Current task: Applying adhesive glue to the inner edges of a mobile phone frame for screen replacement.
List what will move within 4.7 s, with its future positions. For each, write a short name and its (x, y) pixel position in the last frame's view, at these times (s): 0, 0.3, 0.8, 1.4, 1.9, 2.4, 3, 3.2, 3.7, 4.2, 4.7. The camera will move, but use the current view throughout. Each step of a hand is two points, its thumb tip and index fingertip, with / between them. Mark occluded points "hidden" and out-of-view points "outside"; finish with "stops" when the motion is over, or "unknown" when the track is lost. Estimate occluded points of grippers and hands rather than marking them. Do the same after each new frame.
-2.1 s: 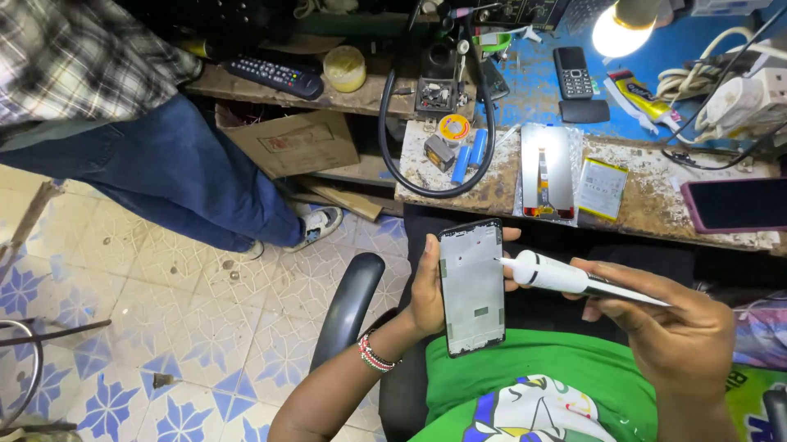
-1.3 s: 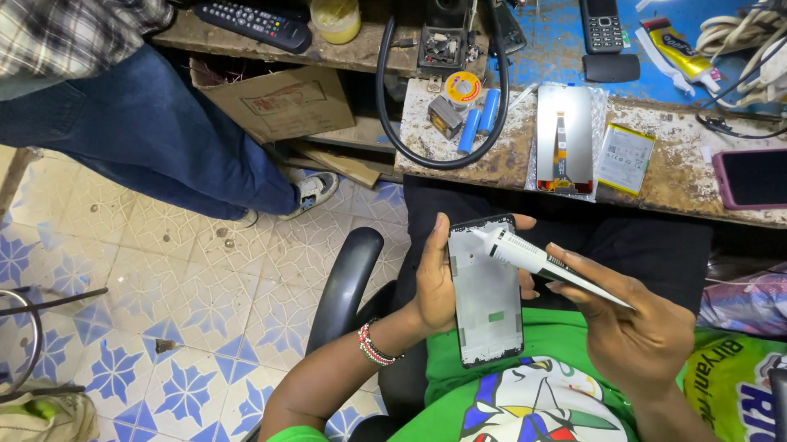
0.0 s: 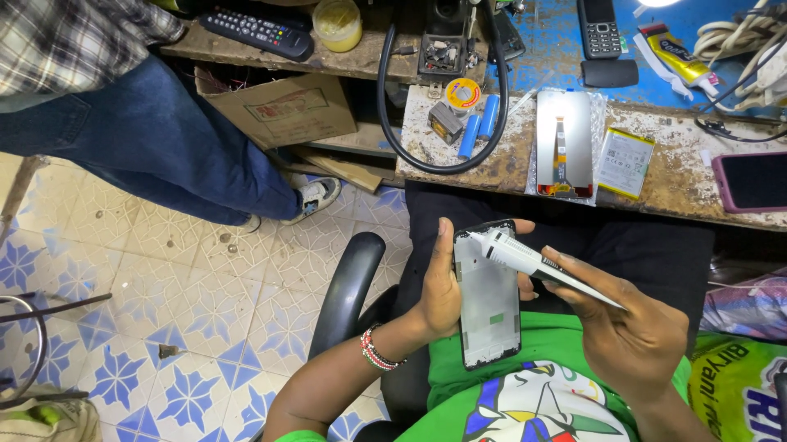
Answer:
right hand: (573, 289)/(562, 262) (574, 287)/(568, 260) (564, 291)/(562, 262) (559, 296)/(562, 263) (560, 297)/(563, 264) (568, 293)/(565, 265) (562, 300)/(564, 265) stops

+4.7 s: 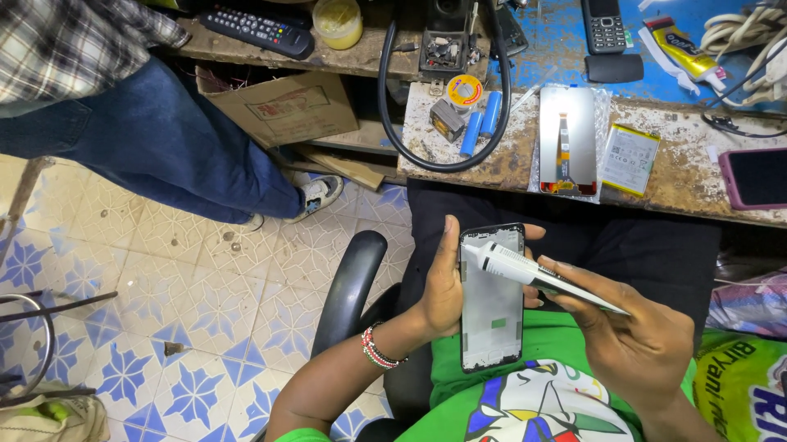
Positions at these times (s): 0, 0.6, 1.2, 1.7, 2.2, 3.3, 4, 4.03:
white and black glue tube: (546, 277) (546, 280) (584, 273) (582, 279) (575, 275) stops
left hand: (449, 216)/(539, 234) (448, 215)/(540, 233) (459, 227)/(547, 239) (464, 250)/(495, 258) (462, 256)/(490, 259) (465, 256)/(488, 249) (465, 256)/(486, 242) (465, 256)/(486, 242)
right hand: (562, 296)/(562, 265) (562, 299)/(562, 268) (610, 287)/(609, 258) (599, 296)/(608, 273) (594, 287)/(600, 267) (591, 293)/(600, 271) (588, 288)/(595, 266) (588, 288)/(595, 266)

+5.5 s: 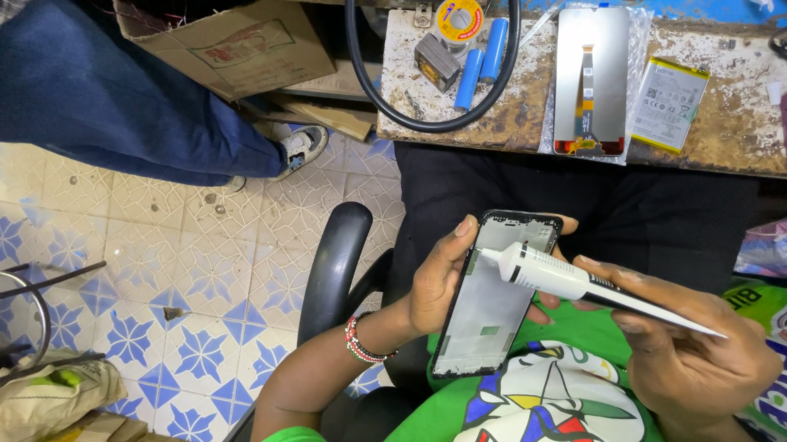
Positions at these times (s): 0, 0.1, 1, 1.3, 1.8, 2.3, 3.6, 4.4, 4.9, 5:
white and black glue tube: (590, 287) (589, 289) (583, 299) (583, 300) (580, 302) (579, 304) (580, 303) (576, 310) stops
left hand: (467, 236)/(496, 235) (467, 220)/(505, 265) (464, 241)/(496, 223) (466, 238)/(503, 227) (466, 213)/(508, 262) (467, 212)/(512, 256) (457, 185)/(499, 194) (469, 254)/(466, 215) (471, 209)/(566, 219) (469, 209)/(566, 224)
right hand: (614, 305)/(623, 274) (614, 307)/(619, 275) (612, 312)/(614, 283) (614, 314)/(614, 288) (611, 320)/(606, 287) (612, 322)/(599, 292) (609, 316)/(602, 290) (614, 324)/(585, 285) stops

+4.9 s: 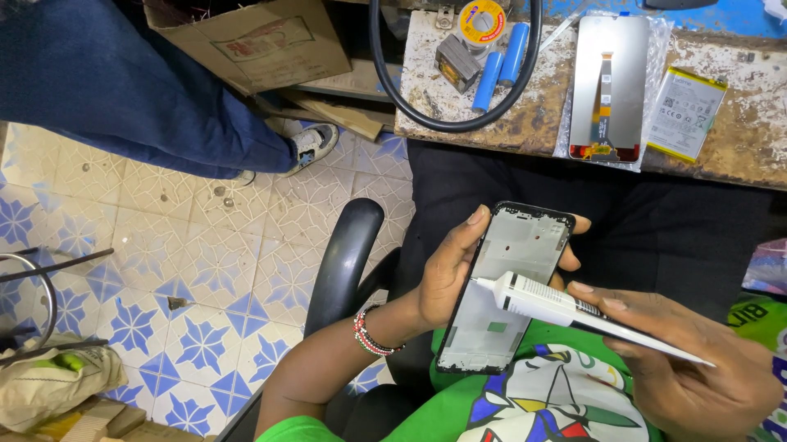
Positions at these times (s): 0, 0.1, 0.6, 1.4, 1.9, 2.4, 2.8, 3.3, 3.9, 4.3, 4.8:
white and black glue tube: (583, 316) (583, 314) (579, 315) (571, 317) (569, 315) (564, 318) (563, 320) (560, 322) (559, 326) (559, 323) (555, 332)
left hand: (485, 209)/(579, 223) (485, 208)/(579, 228) (484, 204)/(578, 220) (478, 199)/(576, 223) (476, 198)/(571, 217) (474, 197)/(572, 215) stops
right hand: (624, 332)/(591, 295) (626, 328)/(591, 290) (615, 335)/(591, 296) (610, 336)/(587, 301) (604, 329)/(586, 299) (599, 335)/(585, 303) (597, 336)/(585, 300) (591, 335)/(584, 302) (589, 344)/(580, 302) (596, 336)/(586, 301) (585, 350)/(575, 310)

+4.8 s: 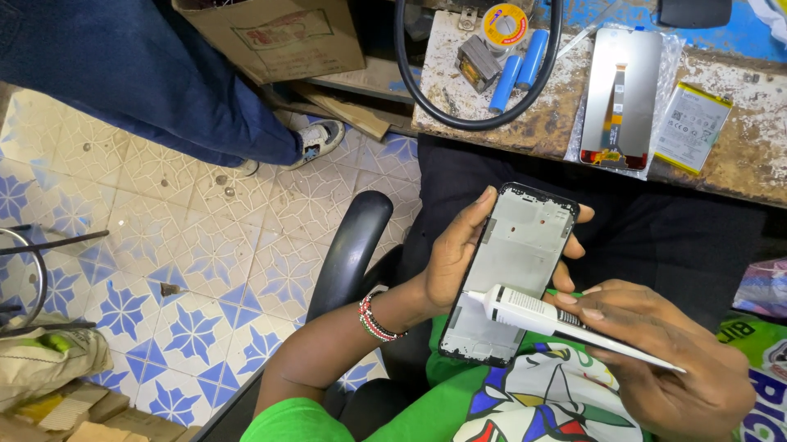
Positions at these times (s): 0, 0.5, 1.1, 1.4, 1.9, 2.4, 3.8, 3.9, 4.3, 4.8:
white and black glue tube: (566, 327) (566, 327) (568, 321) (564, 328) (564, 328) (562, 331) (558, 335) (557, 335) (557, 333) (553, 341)
right hand: (595, 344)/(587, 305) (598, 344)/(589, 306) (597, 337)/(591, 301) (592, 345)/(585, 306) (596, 344)/(583, 308) (592, 346)/(581, 308) (590, 349)/(576, 309) (587, 352)/(574, 311) (590, 348)/(575, 309) (584, 359)/(570, 319)

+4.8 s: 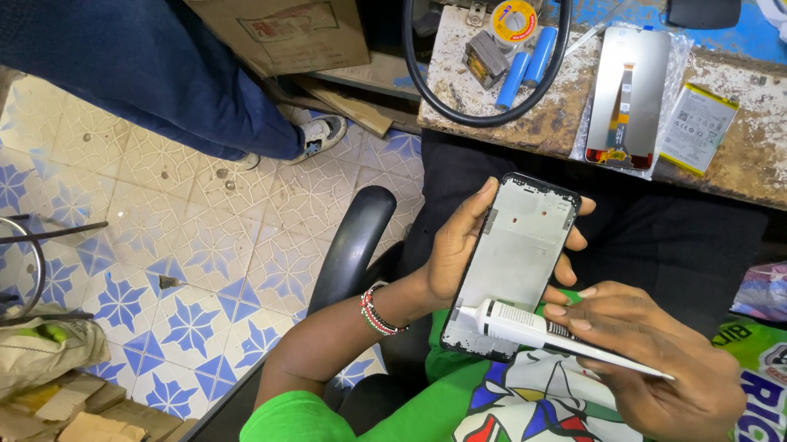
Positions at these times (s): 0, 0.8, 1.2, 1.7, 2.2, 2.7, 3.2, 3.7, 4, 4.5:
black phone frame with grey metal plate: (510, 268) (510, 266) (510, 266) (510, 265) (510, 266) (509, 264) (508, 264) (492, 241) (512, 222) (514, 208)
white and black glue tube: (557, 338) (555, 341) (553, 343) (550, 349) (548, 350) (545, 355) (549, 347) (535, 362) (525, 334) (584, 210)
left hand: (492, 180)/(588, 212) (493, 179)/(589, 213) (492, 178)/(588, 208) (491, 178)/(586, 206) (491, 178)/(586, 205) (489, 176)/(583, 201) (488, 177)/(583, 207) (461, 152)/(555, 164) (480, 156)/(578, 177) (490, 150)/(568, 187)
right hand: (587, 355)/(575, 315) (584, 356)/(572, 321) (581, 357)/(571, 315) (572, 363)/(563, 326) (575, 365)/(562, 326) (572, 371)/(561, 335) (575, 363)/(567, 320) (573, 341)/(537, 328) (566, 320)/(522, 300) (603, 200)/(572, 188)

